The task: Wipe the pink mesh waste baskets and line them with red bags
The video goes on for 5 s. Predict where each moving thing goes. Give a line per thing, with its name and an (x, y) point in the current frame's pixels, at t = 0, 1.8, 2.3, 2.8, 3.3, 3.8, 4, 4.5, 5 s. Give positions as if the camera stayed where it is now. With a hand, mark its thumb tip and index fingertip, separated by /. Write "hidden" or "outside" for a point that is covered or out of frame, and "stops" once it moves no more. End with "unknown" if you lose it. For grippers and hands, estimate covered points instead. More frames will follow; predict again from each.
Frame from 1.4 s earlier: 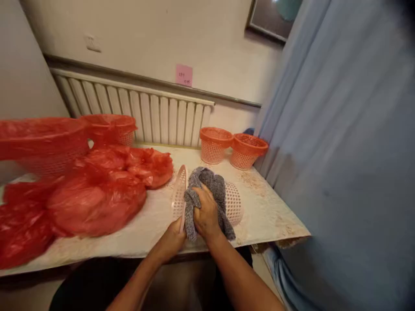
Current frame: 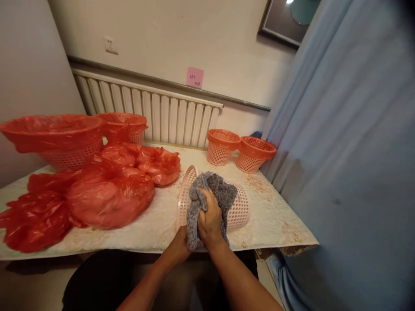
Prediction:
grey cleaning cloth: (210, 200) (225, 189) (240, 210) (211, 200) (215, 194) (232, 202) (238, 205) (214, 197) (245, 205)
left hand: (203, 234)/(207, 226) (200, 227)/(206, 217) (200, 227)/(206, 217) (201, 237)/(207, 231) (210, 216)/(213, 205) (202, 218)/(206, 207) (202, 219)/(207, 209) (201, 228)/(207, 217) (197, 231)/(203, 221)
right hand: (203, 210)/(199, 189) (224, 185)/(219, 174) (237, 216)/(241, 203) (202, 210)/(197, 188) (209, 194)/(203, 178) unknown

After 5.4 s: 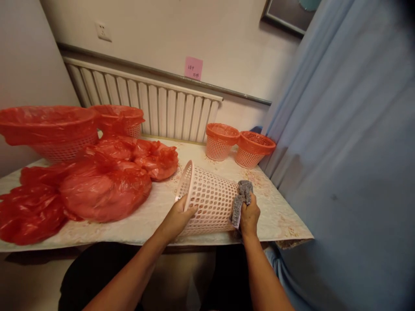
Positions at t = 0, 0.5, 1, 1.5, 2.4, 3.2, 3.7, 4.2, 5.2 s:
pink mesh waste basket: (207, 201) (208, 199) (211, 198) (206, 197) (204, 195) (200, 195) (203, 197) (205, 200) (199, 198)
grey cleaning cloth: (241, 200) (223, 202) (220, 189) (235, 195) (230, 195) (226, 188) (216, 198) (200, 189) (234, 198)
left hand: (197, 207)/(199, 198) (197, 209)/(201, 200) (194, 209)/(199, 201) (195, 215)/(198, 207) (194, 206)/(198, 200) (192, 208)/(197, 201) (192, 207)/(198, 200) (193, 221)/(200, 217) (194, 217)/(200, 204)
right hand: (244, 201)/(246, 191) (212, 211)/(208, 197) (209, 189)/(202, 173) (239, 194)/(236, 182) (228, 200)/(225, 186) (226, 185)/(222, 173) (208, 213)/(205, 196) (192, 196)/(184, 175) (239, 193)/(238, 185)

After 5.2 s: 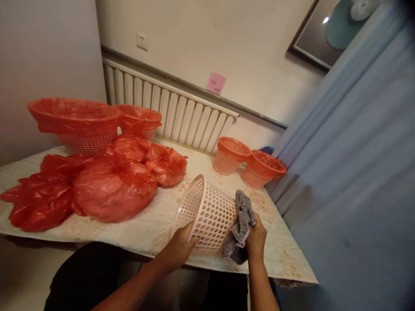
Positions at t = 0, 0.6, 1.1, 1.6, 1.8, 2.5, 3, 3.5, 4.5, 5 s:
pink mesh waste basket: (206, 218) (209, 217) (208, 216) (215, 217) (213, 217) (212, 220) (208, 215) (212, 218) stops
grey cleaning cloth: (241, 223) (234, 217) (242, 217) (210, 215) (210, 212) (221, 213) (242, 227) (212, 209) (244, 227) (210, 219)
left hand: (199, 238)/(207, 224) (199, 243)/(205, 229) (201, 237)/(205, 225) (204, 235)/(209, 224) (198, 237)/(206, 227) (204, 235)/(208, 218) (200, 234)/(206, 220) (195, 246)/(202, 240) (201, 233)/(206, 219) (202, 253)/(207, 234)
right hand: (247, 219)/(246, 209) (226, 220)/(224, 208) (242, 225)/(240, 213) (193, 228)/(193, 213) (199, 212)/(195, 198) (224, 210)/(217, 198) (242, 229)/(240, 218) (205, 210)/(200, 197) (250, 229)/(246, 214) (198, 235)/(198, 222)

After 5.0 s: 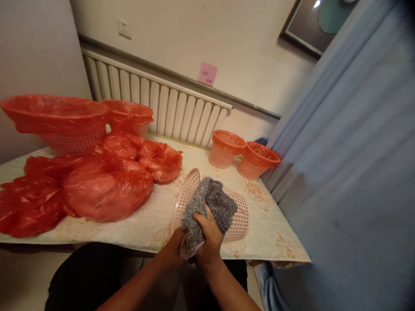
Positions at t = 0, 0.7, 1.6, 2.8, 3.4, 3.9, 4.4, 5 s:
grey cleaning cloth: (207, 211) (225, 202) (209, 203) (211, 211) (214, 198) (242, 215) (215, 207) (221, 200)
left hand: (201, 244)/(205, 225) (202, 227)/(207, 214) unknown
right hand: (196, 227)/(196, 215) (225, 204)/(217, 189) (202, 207)/(196, 191) (203, 222)/(202, 208) (209, 203)/(201, 184) (247, 217)/(245, 205) (202, 212)/(200, 200) (218, 207)/(211, 191)

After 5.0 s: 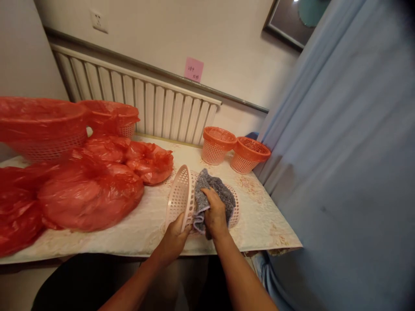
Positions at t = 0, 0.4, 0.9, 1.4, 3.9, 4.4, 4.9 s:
grey cleaning cloth: (213, 197) (234, 206) (202, 208) (199, 201) (221, 195) (227, 200) (232, 204)
left hand: (192, 223)/(196, 209) (191, 224)/(196, 211) (195, 236)/(199, 222) unknown
right hand: (210, 204)/(202, 189) (239, 210)/(237, 196) (190, 224)/(191, 209) (190, 201)/(181, 188) (224, 198)/(218, 186) unknown

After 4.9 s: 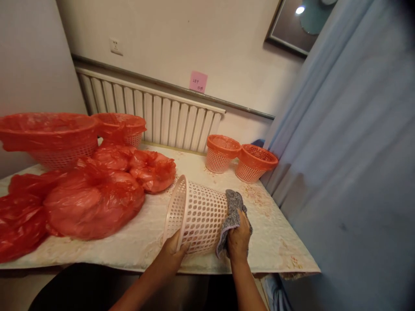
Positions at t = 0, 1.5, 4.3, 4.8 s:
pink mesh waste basket: (198, 218) (193, 217) (193, 211) (194, 217)
grey cleaning cloth: (233, 217) (231, 219) (180, 214) (184, 221)
left hand: (192, 240)/(195, 225) (185, 241)/(192, 230) (168, 249)/(172, 231) (168, 253)/(175, 242)
right hand: (235, 220)/(233, 209) (233, 223)/(233, 212) (171, 211)/(172, 193) (175, 219)/(175, 201)

